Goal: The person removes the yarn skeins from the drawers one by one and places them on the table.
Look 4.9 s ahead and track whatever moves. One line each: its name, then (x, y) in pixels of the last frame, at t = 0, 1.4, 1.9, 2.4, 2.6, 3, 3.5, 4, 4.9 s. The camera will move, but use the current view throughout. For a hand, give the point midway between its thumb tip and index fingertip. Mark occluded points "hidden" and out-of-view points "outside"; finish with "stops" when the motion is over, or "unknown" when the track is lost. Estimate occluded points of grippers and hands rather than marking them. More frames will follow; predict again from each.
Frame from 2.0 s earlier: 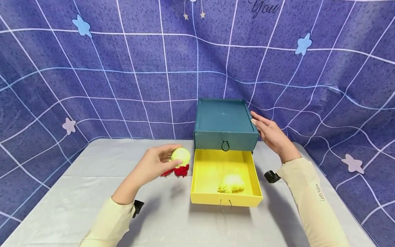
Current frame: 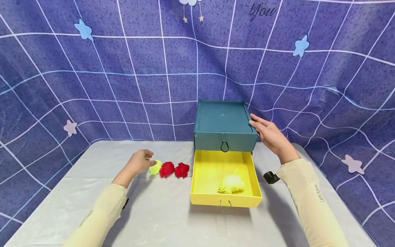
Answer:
loose neon yellow yarn skein: (231, 185) (231, 185) (232, 183) (226, 176) (223, 174) (215, 168) (192, 158) (163, 151) (144, 165)
left hand: (151, 159) (229, 180) (227, 183) (221, 174) (218, 172) (208, 166) (184, 159) (157, 150) (136, 165)

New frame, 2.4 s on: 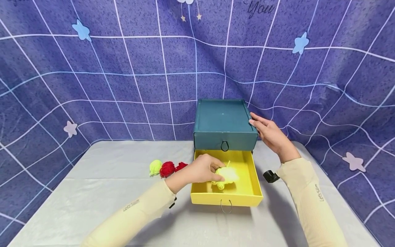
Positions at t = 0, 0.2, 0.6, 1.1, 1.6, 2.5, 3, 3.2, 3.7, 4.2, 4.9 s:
loose neon yellow yarn skein: (226, 176) (223, 173) (214, 168) (191, 158) (163, 151) (144, 165) stops
left hand: (221, 174) (218, 171) (208, 166) (184, 158) (156, 150) (136, 165) (137, 170) (136, 169) (137, 152) (171, 155) (210, 206)

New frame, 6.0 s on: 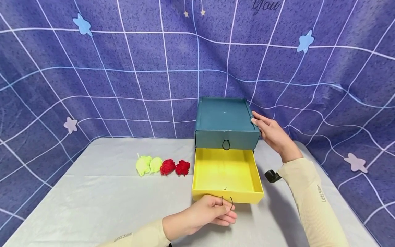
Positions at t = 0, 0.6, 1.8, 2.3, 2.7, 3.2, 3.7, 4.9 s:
yellow drawer with thin loop handle: (227, 176) (225, 167) (224, 157) stops
yellow drawer with thick loop handle: hidden hidden (224, 171) (224, 171) (224, 171) (223, 171) (223, 170) (223, 181)
left hand: (228, 210) (226, 187) (225, 165) (208, 169) (218, 172) (220, 174) (220, 176) (220, 200)

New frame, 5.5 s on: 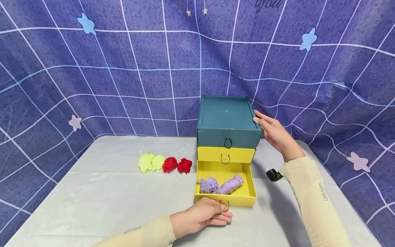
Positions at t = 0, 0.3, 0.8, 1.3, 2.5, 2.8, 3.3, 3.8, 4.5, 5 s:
round lavender yarn ball: (209, 185) (209, 185) (209, 185) (212, 189) (212, 178) (207, 175) (189, 163) (157, 148) (133, 154) (133, 164)
left hand: (223, 211) (224, 215) (216, 205) (207, 188) (211, 180) (205, 175) (186, 161) (152, 146) (128, 153) (129, 162)

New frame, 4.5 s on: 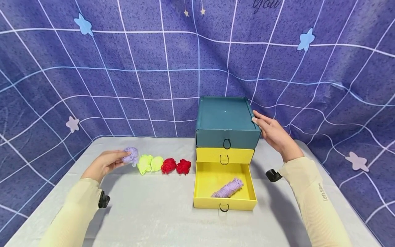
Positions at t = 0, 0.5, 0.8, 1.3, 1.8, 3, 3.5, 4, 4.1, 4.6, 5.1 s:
round lavender yarn ball: (131, 156) (131, 165) stops
long lavender yarn skein: (228, 189) (228, 189) (228, 189) (228, 189) (228, 189) (228, 189) (230, 188) (228, 189) (228, 189) (225, 184) (222, 177)
left hand: (126, 155) (128, 163) (129, 163) (124, 163) (128, 154) (214, 177) (224, 186) (223, 190) (222, 190) (220, 187) (217, 180)

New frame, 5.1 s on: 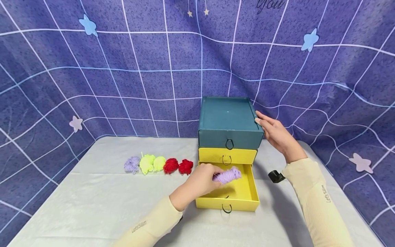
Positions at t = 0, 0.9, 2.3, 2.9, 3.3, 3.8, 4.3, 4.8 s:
long lavender yarn skein: (225, 177) (187, 164) (119, 159) (119, 165) stops
left hand: (219, 180) (182, 165) (113, 158) (112, 164) (113, 163) (110, 157) (141, 149) (183, 175)

